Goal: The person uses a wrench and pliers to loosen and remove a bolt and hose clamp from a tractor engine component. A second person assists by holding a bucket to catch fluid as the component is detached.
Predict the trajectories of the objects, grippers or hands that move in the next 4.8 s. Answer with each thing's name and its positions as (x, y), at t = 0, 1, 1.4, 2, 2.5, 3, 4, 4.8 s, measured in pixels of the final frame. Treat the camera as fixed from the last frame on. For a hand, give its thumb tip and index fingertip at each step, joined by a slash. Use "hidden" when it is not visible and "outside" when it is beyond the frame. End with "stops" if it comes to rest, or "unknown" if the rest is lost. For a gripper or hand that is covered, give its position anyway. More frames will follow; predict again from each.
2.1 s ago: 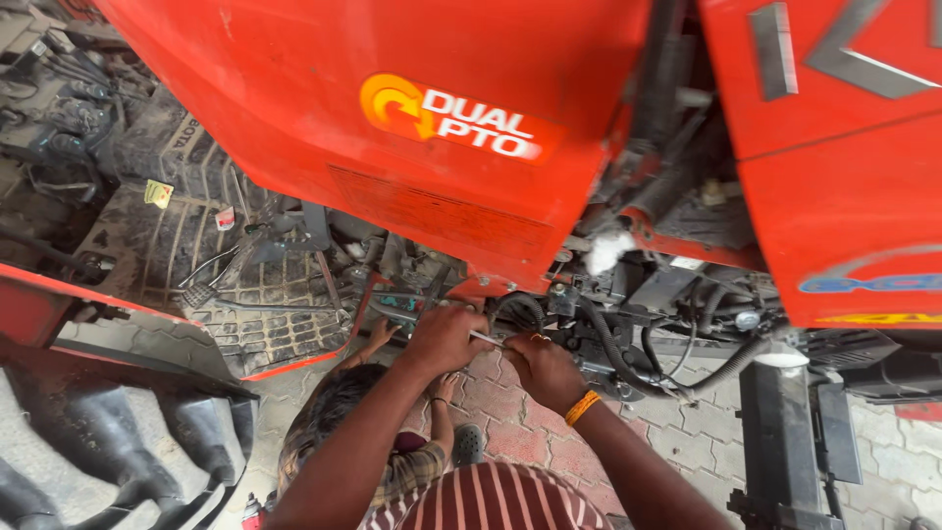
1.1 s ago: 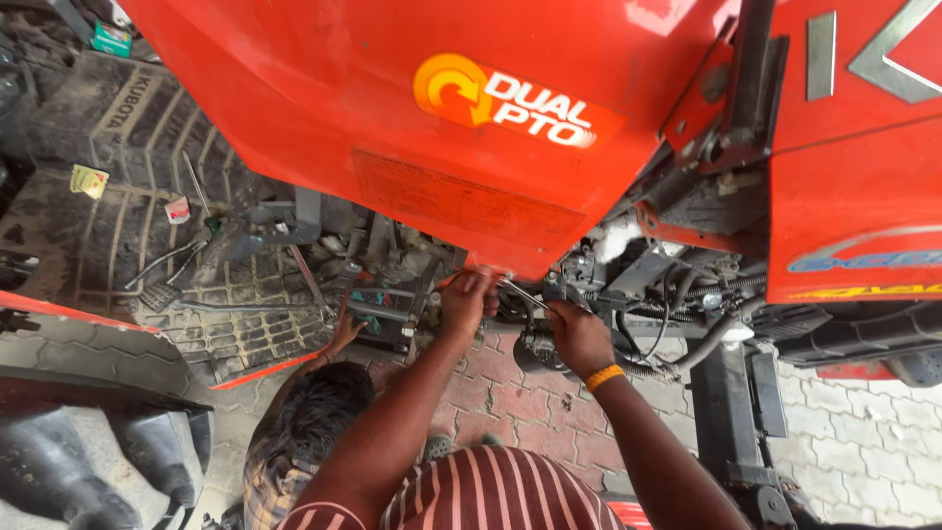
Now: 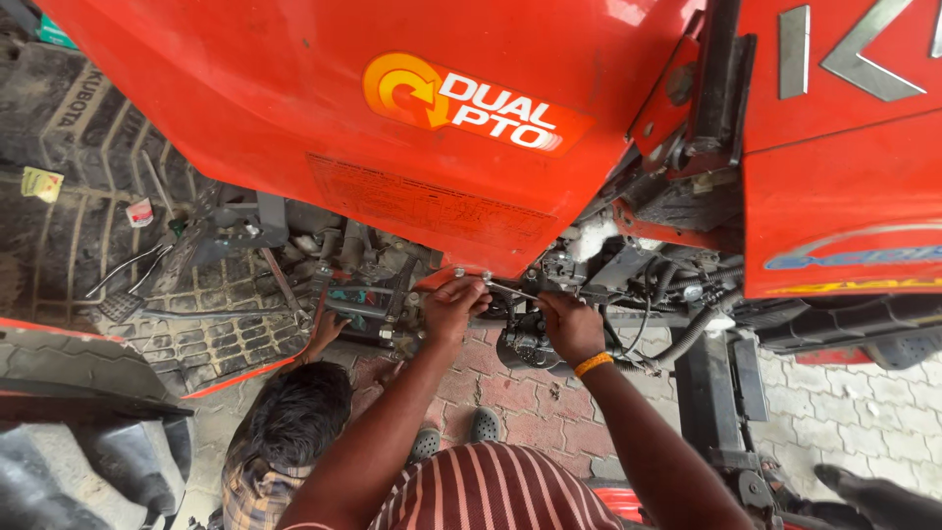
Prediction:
silver combination wrench: (521, 293) (522, 295) (524, 287) (451, 277) (450, 294) (451, 311) (477, 299) (467, 334)
left hand: (480, 281)/(480, 276) (483, 278)/(484, 274) (484, 281)/(491, 280) (475, 278)/(501, 275) (475, 387)/(476, 389) (431, 292)/(428, 286) (463, 274)/(454, 274) (463, 273)/(452, 278)
right hand: (540, 302)/(539, 295) (536, 305)/(548, 307) (542, 289)/(546, 290) (424, 304)/(413, 287) (425, 329)/(409, 303) (431, 305)/(425, 295) (464, 275)/(457, 277) (490, 292)/(480, 298)

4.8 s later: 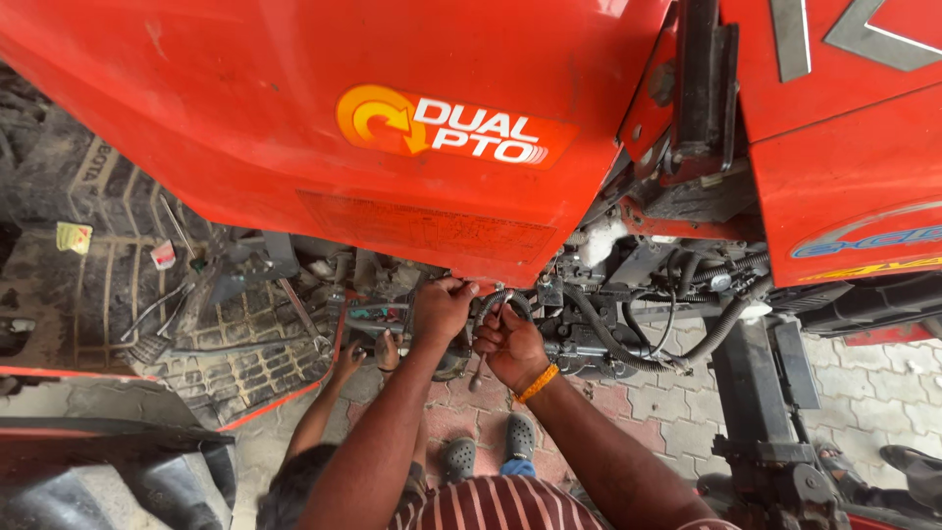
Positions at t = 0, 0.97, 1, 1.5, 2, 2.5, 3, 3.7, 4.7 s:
silver combination wrench: (486, 346) (541, 322) (541, 322) (530, 304) (528, 296) (517, 297) (448, 296) (546, 358) (541, 281)
right hand: (505, 300)/(495, 308) (514, 291)/(492, 300) (514, 291)/(491, 300) (518, 288)/(487, 293) (515, 277)/(497, 281) (528, 283)/(512, 281) (410, 289)/(405, 305) (534, 366)/(519, 368) (505, 283)/(486, 291)

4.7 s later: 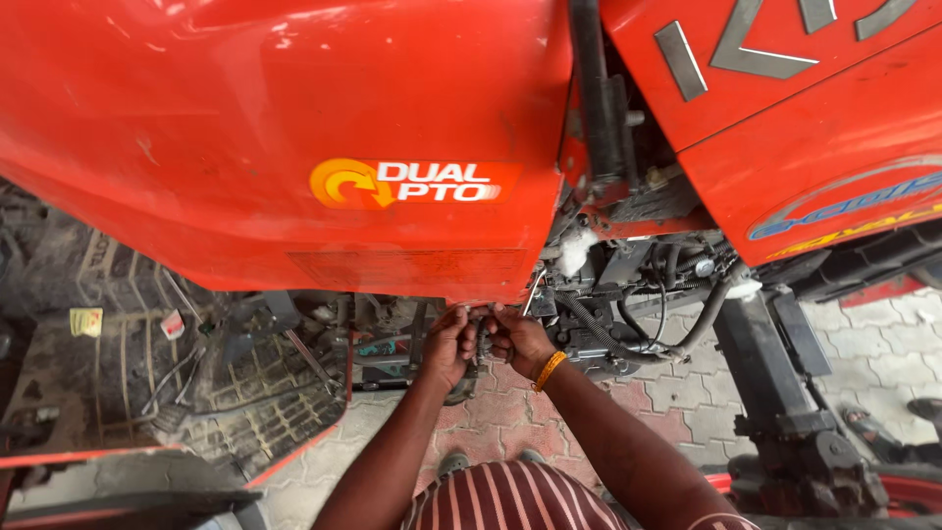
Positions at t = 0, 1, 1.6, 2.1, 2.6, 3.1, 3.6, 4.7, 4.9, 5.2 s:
silver combination wrench: (531, 294) (531, 299) (534, 296) (529, 303) (529, 305) (529, 303) (529, 305) (521, 321) (519, 316) (521, 308)
right hand: (497, 301)/(481, 312) (503, 301)/(486, 312) (492, 304)/(487, 309) (506, 299)/(492, 314) (493, 304)/(488, 314) (500, 302)/(485, 315) (494, 304)/(487, 316) (530, 331)/(533, 328) (526, 322)/(531, 317) (533, 313)/(541, 308)

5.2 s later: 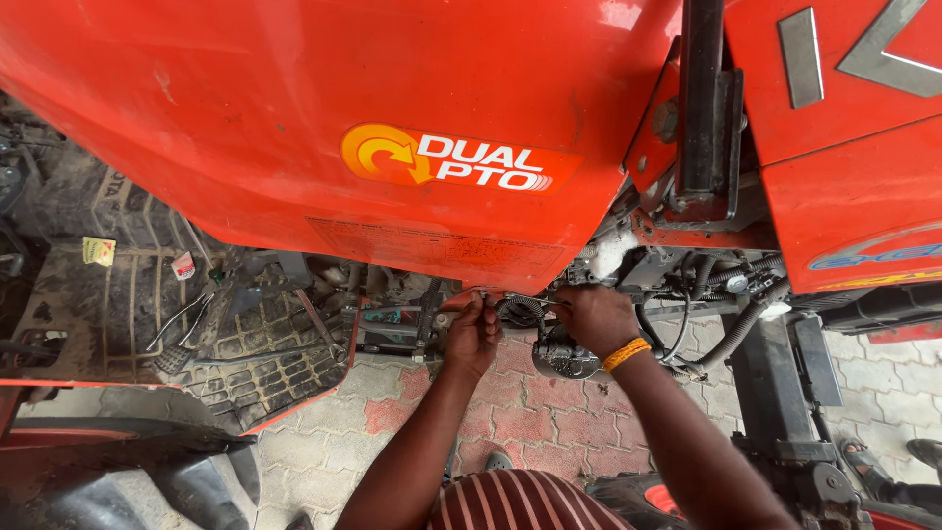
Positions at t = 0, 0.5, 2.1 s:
silver combination wrench: (539, 299) (534, 303) (513, 332)
left hand: (475, 290)/(489, 300) (477, 289)/(491, 303) (438, 329)/(433, 314)
right hand: (550, 306)/(559, 302) (523, 309)/(523, 293) (517, 321)/(501, 331)

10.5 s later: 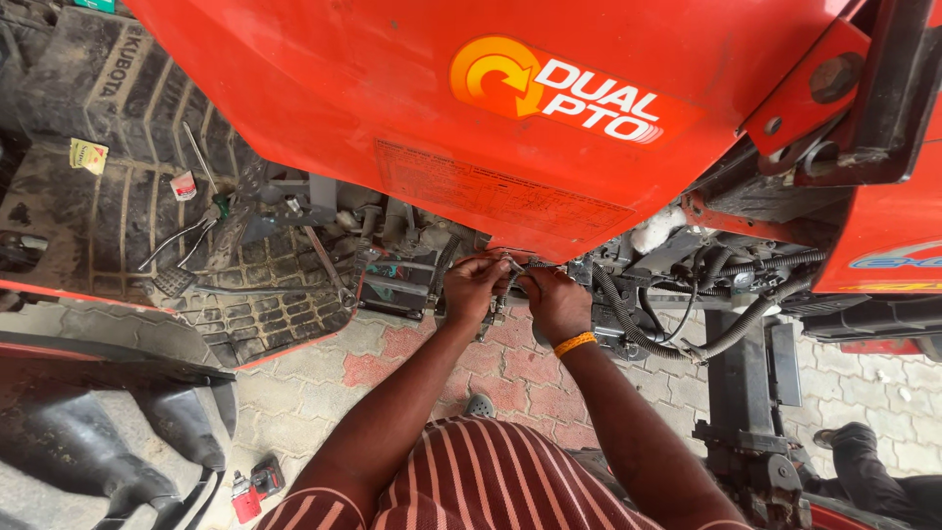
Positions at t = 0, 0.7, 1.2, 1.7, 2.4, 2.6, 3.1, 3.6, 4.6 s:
silver combination wrench: (527, 275) (556, 265) (485, 263) (487, 303) (525, 316) (525, 315) (544, 305) (562, 295) (557, 272)
left hand: (505, 259)/(506, 262) (505, 261)/(510, 258) (518, 285)/(531, 282) (477, 299)/(479, 301) (515, 259)/(515, 272) (510, 260)/(515, 270) (515, 260)/(517, 271) (498, 257)/(516, 270) (497, 257)/(513, 268)
right hand: (521, 280)/(528, 276) (571, 277)/(575, 267) (445, 288)/(446, 287) (502, 304)/(497, 305) (541, 257)/(524, 267) (540, 257)/(525, 266) (536, 265)/(530, 271) (581, 287)/(563, 284) (608, 278)/(591, 277)

